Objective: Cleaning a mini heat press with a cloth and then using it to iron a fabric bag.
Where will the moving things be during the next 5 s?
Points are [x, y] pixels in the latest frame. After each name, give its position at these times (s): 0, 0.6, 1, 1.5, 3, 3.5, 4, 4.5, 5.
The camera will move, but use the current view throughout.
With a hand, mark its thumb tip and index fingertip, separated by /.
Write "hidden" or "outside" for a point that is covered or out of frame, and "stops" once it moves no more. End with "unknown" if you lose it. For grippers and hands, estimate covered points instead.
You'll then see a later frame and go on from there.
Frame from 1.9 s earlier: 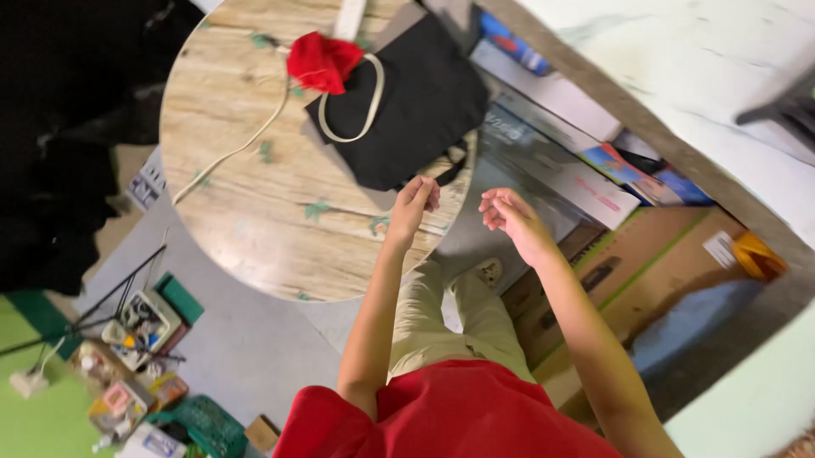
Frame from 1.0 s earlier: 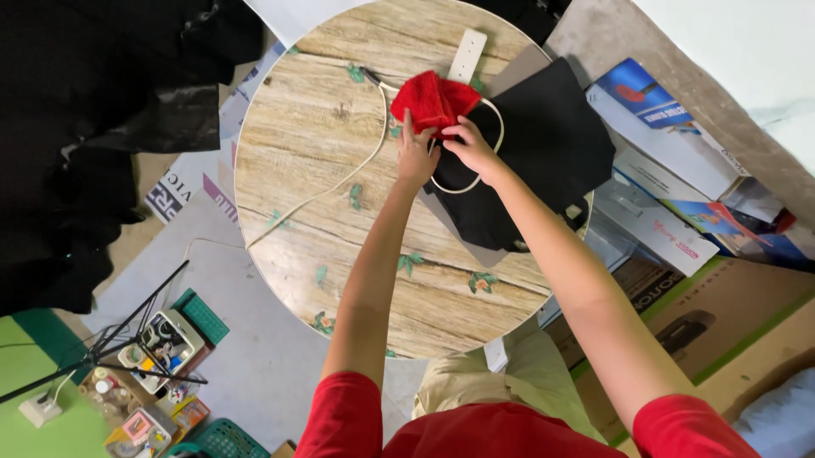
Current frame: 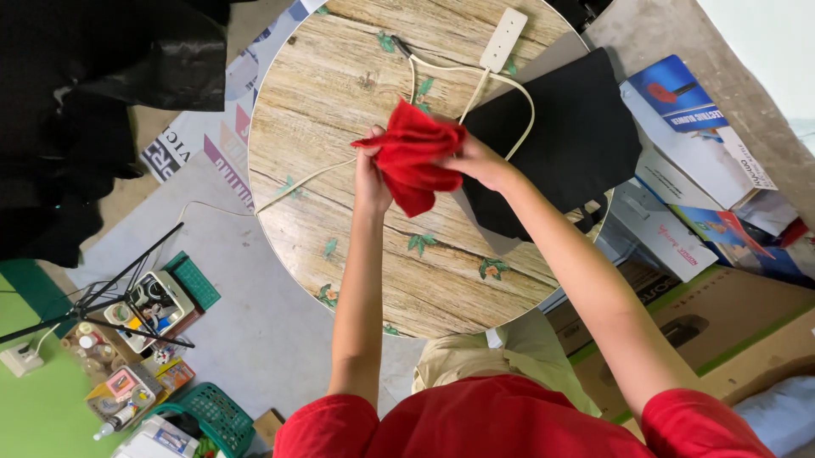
red cloth: [411, 155] [448, 194] [525, 272] [787, 387] outside outside outside outside outside
left hand: [373, 140]/[381, 132] [428, 192]/[413, 171] [466, 228]/[471, 214] [651, 277]/[649, 273] outside outside outside outside outside
right hand: [434, 162]/[430, 118] [464, 154]/[455, 151] [537, 248]/[535, 229] [731, 344]/[743, 326] outside outside outside outside outside

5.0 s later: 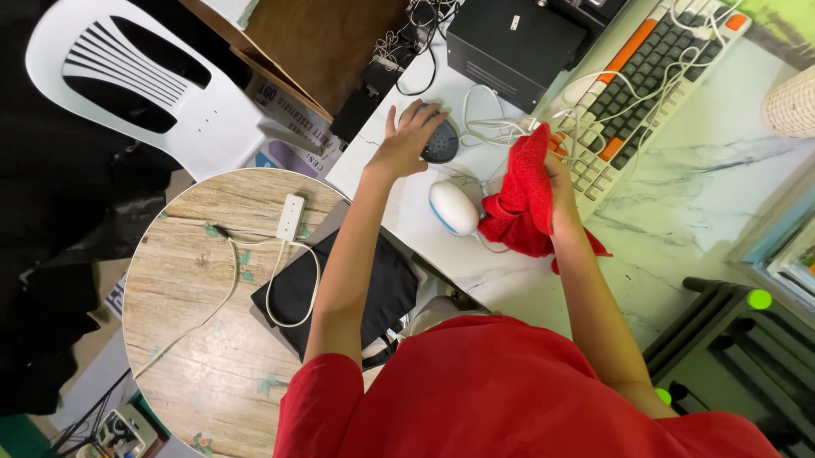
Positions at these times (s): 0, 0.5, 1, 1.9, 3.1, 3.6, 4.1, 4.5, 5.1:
red cloth: [525, 197] [573, 181] [499, 210] [553, 197] [588, 202] [605, 182] [583, 191] [593, 198] [601, 198]
gray perforated heat press base: [436, 137] [439, 113] [463, 149] [516, 228] [562, 198] [569, 177] [572, 139] [563, 143] [572, 178]
left hand: [418, 166]/[445, 113] [414, 97]/[454, 89] [541, 219]/[518, 157] [543, 242]/[546, 189] [567, 218]/[575, 172] [573, 192]/[582, 145] [537, 132]/[570, 78] [529, 124]/[559, 77] [533, 147]/[565, 109]
right hand: [522, 166]/[518, 160] [516, 177]/[517, 153] [518, 143]/[507, 132] [569, 137]/[555, 140] [634, 166]/[613, 128] [631, 175]/[641, 147] [562, 216]/[558, 211] [550, 220]/[576, 218] [633, 146]/[630, 110]

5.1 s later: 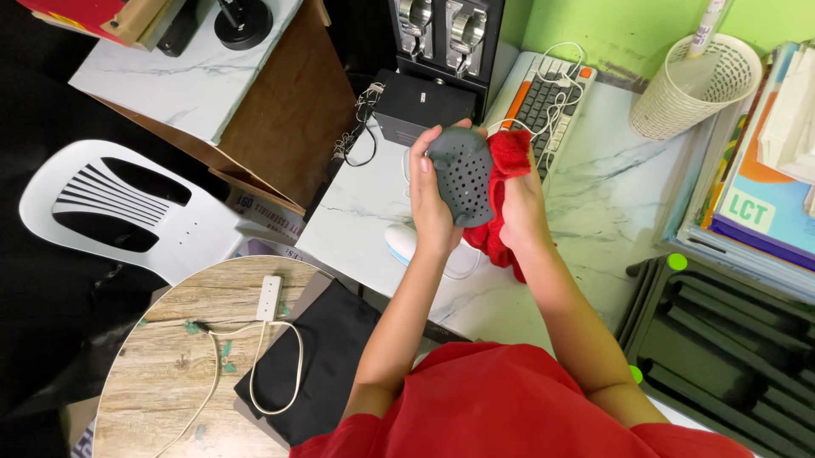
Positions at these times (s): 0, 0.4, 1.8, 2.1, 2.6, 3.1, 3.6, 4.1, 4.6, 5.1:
red cloth: [504, 197] [465, 215] [453, 241] [480, 248] [438, 236] [450, 241] [448, 219] [450, 234] [449, 216] [448, 235]
gray perforated heat press base: [462, 176] [441, 148] [401, 182] [384, 167] [392, 159] [404, 176] [401, 180] [407, 183] [406, 180] [411, 172]
left hand: [424, 156]/[441, 128] [428, 159]/[428, 130] [384, 173]/[396, 147] [359, 162]/[371, 124] [350, 159]/[393, 122] [395, 174]/[404, 138] [364, 170]/[390, 140] [394, 174]/[401, 138] [373, 170]/[397, 134] [409, 173]/[402, 137]
right hand: [509, 150]/[502, 129] [458, 199]/[458, 168] [409, 169]/[405, 143] [408, 194]/[409, 173] [399, 217]/[395, 198] [419, 180]/[420, 142] [447, 164]/[430, 150] [432, 171]/[419, 147] [440, 167]/[442, 147] [420, 160]/[418, 138]

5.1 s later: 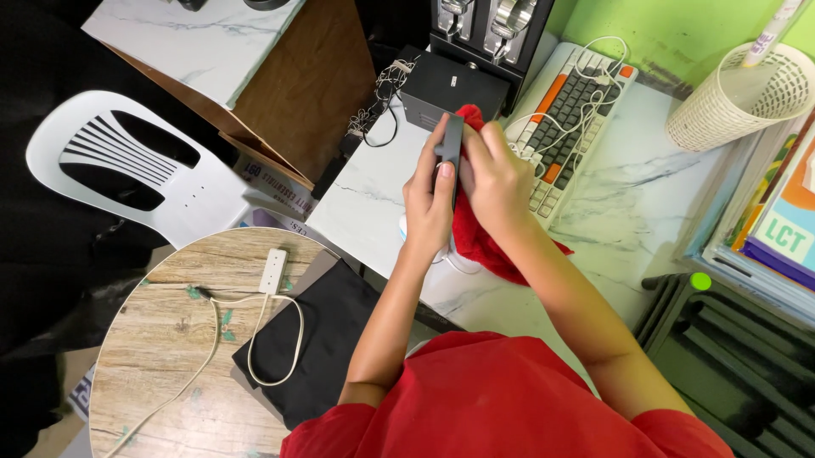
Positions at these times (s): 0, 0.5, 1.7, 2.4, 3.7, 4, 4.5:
red cloth: [479, 229] [497, 214] [473, 210] [448, 219] [488, 216] [507, 222] [502, 229]
white and blue mini heat press: [430, 239] [430, 239] [430, 239] [430, 239] hidden [428, 210] [430, 215]
gray perforated heat press base: [450, 159] [451, 159] [440, 142] [381, 158] [371, 185] stops
left hand: [448, 160]/[444, 121] [420, 140]/[450, 110] [404, 137]/[436, 126] [350, 145]/[384, 123] [396, 206]/[393, 194] [422, 220]/[409, 206] [421, 212]/[427, 203]
right hand: [459, 147]/[461, 124] [490, 138]/[495, 119] [433, 182]/[429, 166] [411, 207]/[394, 202] [409, 208]/[400, 192] [430, 181]/[427, 179] [436, 246]/[427, 225]

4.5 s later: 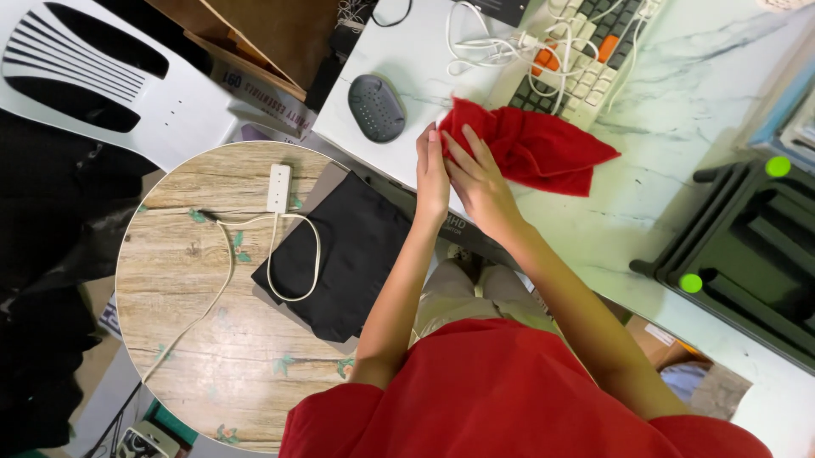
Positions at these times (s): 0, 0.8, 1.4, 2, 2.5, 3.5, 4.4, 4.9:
red cloth: [532, 148] [535, 160] [526, 161] [531, 162] [535, 172] [536, 162] [501, 162] [507, 171]
white and blue mini heat press: [443, 137] [446, 173] [475, 176] [489, 179] [455, 144] [453, 161] [491, 200] [479, 167]
left hand: [432, 135]/[436, 123] [458, 169]/[436, 147] [490, 197]/[466, 165] [506, 199]/[482, 168] [422, 133]/[426, 129] [431, 141]/[447, 131] [498, 200]/[492, 198] [481, 156]/[455, 124]
right hand: [454, 175]/[442, 152] [468, 165]/[450, 142] [512, 150]/[489, 135] [520, 144]/[497, 130] [479, 207]/[480, 172] [486, 182]/[477, 142] [481, 173]/[470, 159] [499, 147]/[488, 143]

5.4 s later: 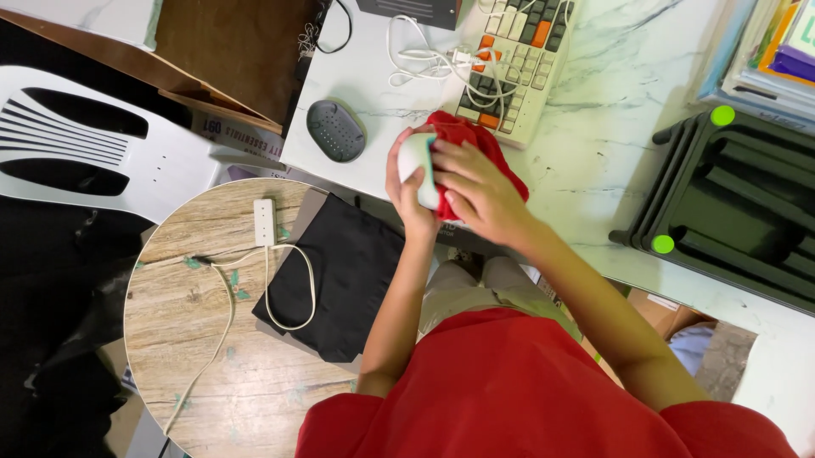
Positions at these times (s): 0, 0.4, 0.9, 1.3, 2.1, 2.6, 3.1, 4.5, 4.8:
red cloth: [478, 155] [462, 160] [462, 166] [457, 162] [465, 163] [484, 178] [485, 145] [468, 178] [465, 182]
white and blue mini heat press: [423, 169] [421, 167] [428, 171] [439, 170] [428, 147] [447, 145] [411, 114] [326, 125] [331, 126]
left hand: [414, 170]/[408, 131] [421, 175]/[415, 121] [430, 171]/[428, 125] [453, 176]/[439, 130] [411, 136]/[403, 108] [425, 131]/[433, 120] [394, 120]/[400, 111] [339, 119]/[330, 131] [324, 128]/[325, 135]
right hand: [451, 192]/[437, 172] [450, 226]/[440, 196] [451, 176]/[452, 156] [457, 154]/[459, 139] [437, 182]/[446, 131] [470, 124]/[469, 96] [527, 127]/[507, 135] [419, 191]/[434, 187] [419, 190]/[433, 186]

